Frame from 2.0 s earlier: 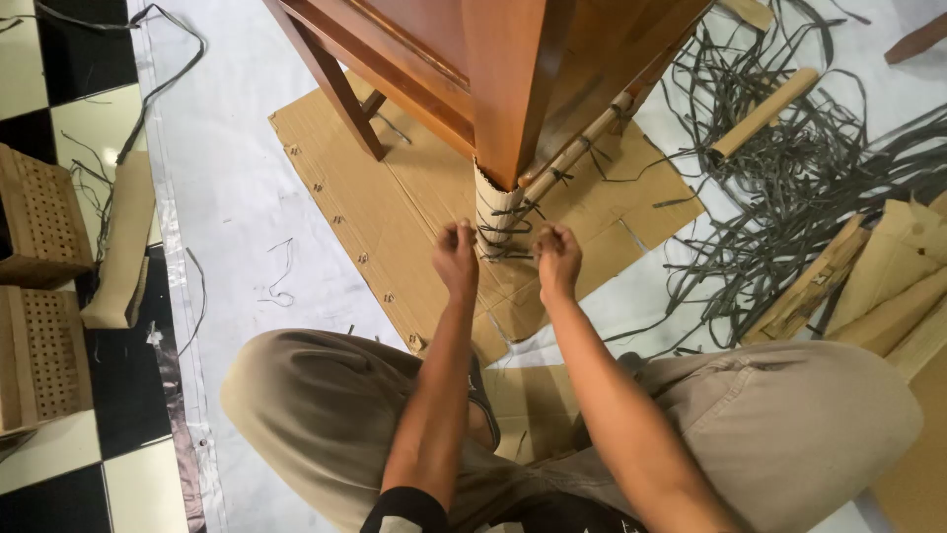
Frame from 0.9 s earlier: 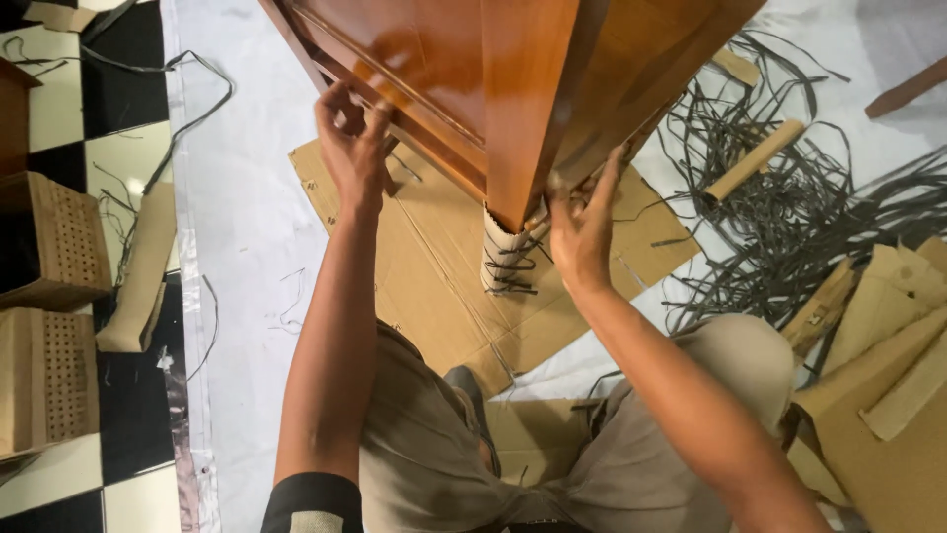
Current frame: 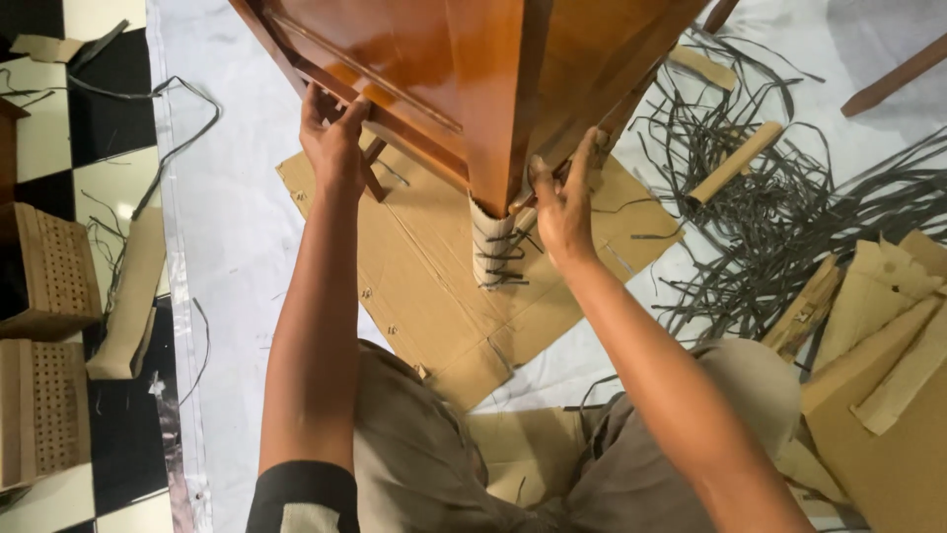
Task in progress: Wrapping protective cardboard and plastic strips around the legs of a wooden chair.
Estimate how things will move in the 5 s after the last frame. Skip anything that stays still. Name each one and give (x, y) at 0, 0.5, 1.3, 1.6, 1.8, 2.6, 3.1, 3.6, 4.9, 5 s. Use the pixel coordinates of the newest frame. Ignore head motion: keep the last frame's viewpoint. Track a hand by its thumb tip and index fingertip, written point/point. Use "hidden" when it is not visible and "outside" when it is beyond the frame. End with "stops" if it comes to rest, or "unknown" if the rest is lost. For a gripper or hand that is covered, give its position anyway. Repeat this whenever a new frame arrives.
wooden chair: (481, 81) (486, 63) (458, 75) (454, 95) (463, 97) (465, 98) (491, 102) (512, 117) (490, 132) (490, 132)
flat cardboard mat with staples: (473, 249) (494, 243) (478, 254) (473, 275) (476, 278) (471, 270) (510, 254) (525, 259) (518, 272) (518, 272)
left hand: (360, 103)/(328, 76) (352, 76)/(267, 44) (339, 122)/(319, 98) (345, 183)/(290, 160) (361, 198)/(295, 184) (313, 217)/(303, 203) (428, 275)/(411, 233) (494, 290)/(465, 248) (672, 433)/(670, 426) (673, 438)/(671, 433)
right hand: (539, 168)/(590, 131) (587, 153)/(632, 114) (616, 143)/(621, 104) (617, 142)/(612, 117) (621, 131)/(614, 114) (570, 192)/(620, 144) (643, 167)/(684, 111) (675, 143)/(696, 74) (713, 445)/(711, 437) (717, 454)/(718, 443)

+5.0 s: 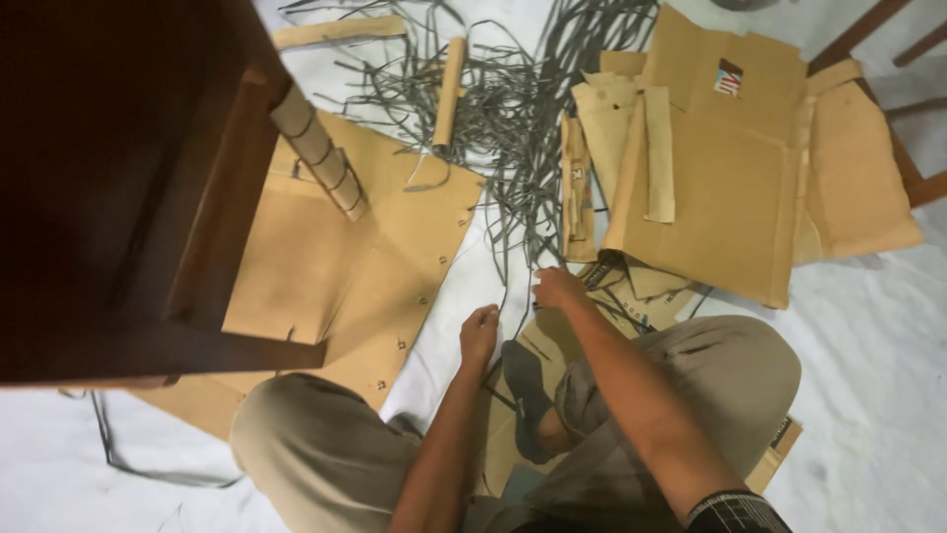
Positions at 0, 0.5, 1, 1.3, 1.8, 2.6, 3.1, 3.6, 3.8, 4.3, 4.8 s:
folded cardboard sleeve: (577, 190) (588, 190) (569, 195) (560, 174) (360, 293) (191, 413) (190, 401) (196, 401) (208, 392) (243, 378) (243, 378)
left hand: (494, 310)/(495, 305) (491, 337)/(490, 332) (489, 329)/(489, 323) (469, 310)/(469, 301) (385, 317)/(341, 286) (238, 401)/(160, 414) (237, 385)/(181, 382) (241, 394)/(165, 403) (258, 387)/(194, 404) (365, 351)/(349, 345) (436, 322)/(415, 305)
right hand: (536, 288)/(535, 277) (566, 263)/(563, 263) (580, 253)/(583, 257) (539, 270)/(546, 260) (430, 341)/(420, 323) (265, 406)/(256, 384) (269, 411)/(252, 390) (268, 396)/(256, 374) (283, 384)/(273, 358) (356, 346)/(360, 330) (465, 284)/(469, 280)

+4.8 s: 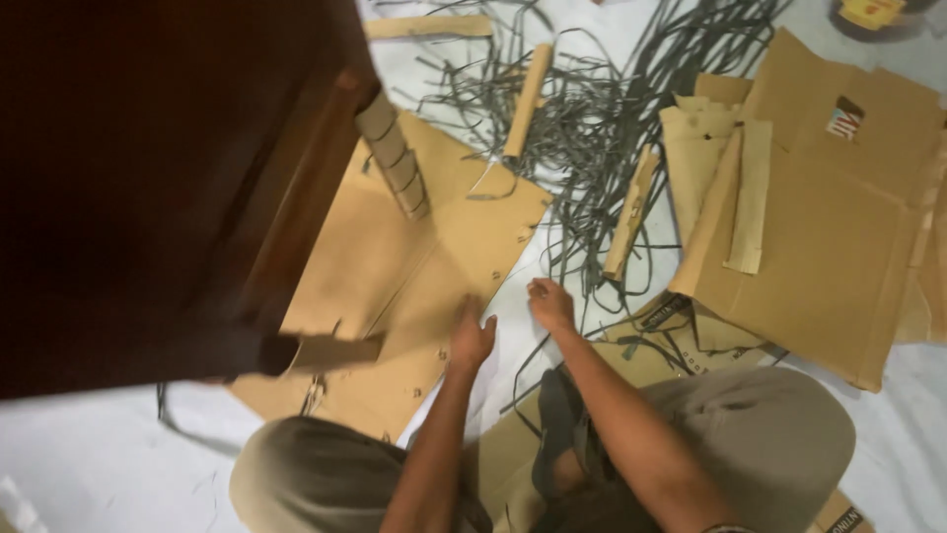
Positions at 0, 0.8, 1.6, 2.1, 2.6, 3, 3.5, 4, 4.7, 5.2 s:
folded cardboard sleeve: (334, 352) (334, 352) (334, 352) (334, 352) (334, 352) (334, 352) (334, 352) (334, 352) (250, 336) (256, 332)
small bunch of black plastic strips: hidden (580, 158) (505, 239) (452, 265) (449, 265) (442, 274) (430, 261) stops
short black plastic tie strip: hidden hidden hidden hidden hidden (437, 315) (389, 307) (370, 310) (262, 312) (261, 327)
left hand: (495, 318)/(476, 297) (504, 324)/(490, 286) (482, 309)/(480, 301) (443, 331)/(438, 325) (422, 322)/(420, 312) (429, 301)/(439, 302) (391, 304)/(397, 302) (353, 322)/(353, 319) (271, 328)/(197, 334) (279, 326)/(256, 321)
right hand: (528, 286)/(531, 283) (573, 166)/(597, 144) (500, 287)/(504, 281) (468, 297)/(474, 297) (462, 265)/(457, 272) (442, 336)/(437, 332) (429, 321)/(425, 301) (392, 302)/(398, 304) (276, 304)/(269, 296) (255, 351)/(254, 300)

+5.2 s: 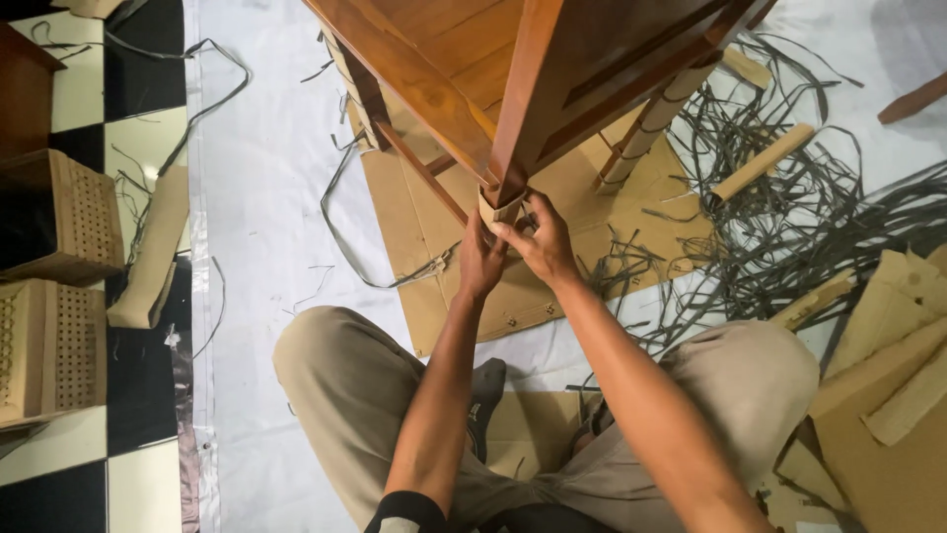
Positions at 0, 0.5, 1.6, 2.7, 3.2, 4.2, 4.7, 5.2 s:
short black plastic tie strip: (503, 216) (500, 217) (496, 222) (496, 225) (494, 233) (497, 235) (499, 233) (495, 223)
left hand: (514, 225)/(497, 210) (479, 210)/(494, 190) (488, 222)/(490, 223) (496, 233)/(498, 236) (499, 234)/(496, 239) (499, 253)/(496, 247) (493, 250)/(493, 250) (485, 225)/(490, 226)
right hand: (494, 228)/(514, 194) (484, 232)/(502, 201) (497, 224)/(527, 220) (506, 243)/(503, 240) (503, 256)/(498, 259) (496, 229)/(500, 234) (502, 243)/(504, 236) (505, 243)/(501, 226)

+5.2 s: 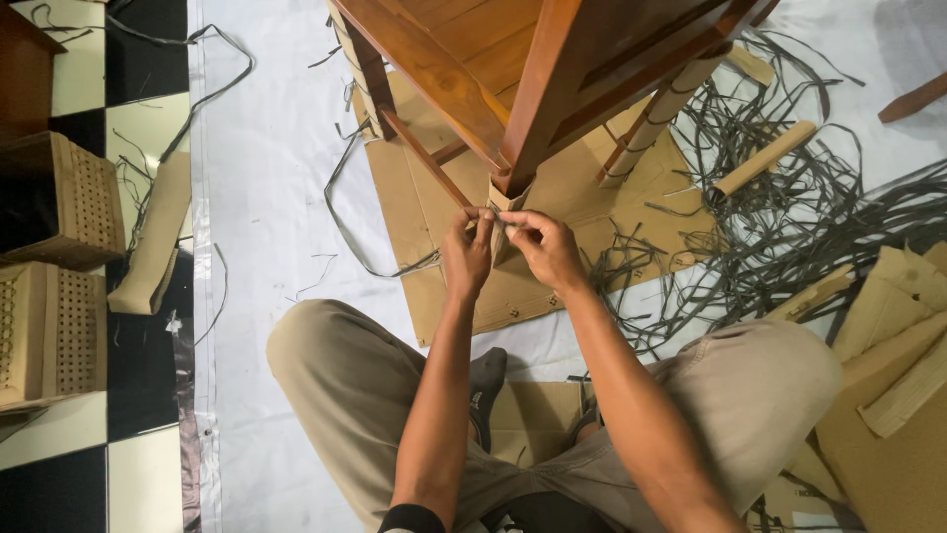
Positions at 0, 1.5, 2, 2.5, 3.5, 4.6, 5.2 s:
left hand: (486, 215)/(490, 217) (476, 207)/(491, 211) (502, 211)/(504, 215) (494, 212)/(498, 208) (497, 231)/(497, 228) (487, 210)/(485, 205) (479, 200)/(475, 204)
right hand: (506, 233)/(502, 217) (511, 227)/(504, 221) (511, 220)/(520, 216) (510, 226)/(508, 217) (509, 228)/(502, 219) (507, 227)/(498, 216) (524, 216)/(516, 210)

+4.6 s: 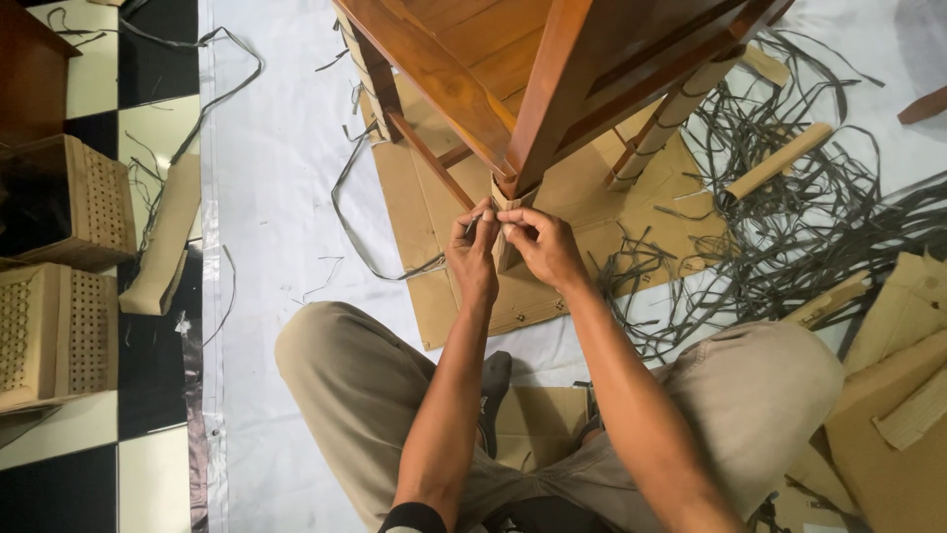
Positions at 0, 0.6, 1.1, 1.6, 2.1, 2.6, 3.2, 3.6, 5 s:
left hand: (489, 213)/(487, 209) (481, 204)/(477, 207) (479, 208)/(478, 211) (482, 207)/(482, 210) (476, 203)/(477, 204) (499, 210)/(481, 200) (502, 214)/(496, 210) (504, 216)/(508, 216) (499, 219)/(502, 216)
right hand: (508, 231)/(500, 219) (526, 220)/(518, 213) (527, 211)/(522, 207) (527, 214)/(528, 213) (524, 221)/(523, 221) (522, 225)/(520, 214) (523, 228)/(515, 222) (524, 232)/(513, 227) (508, 224)/(505, 215)

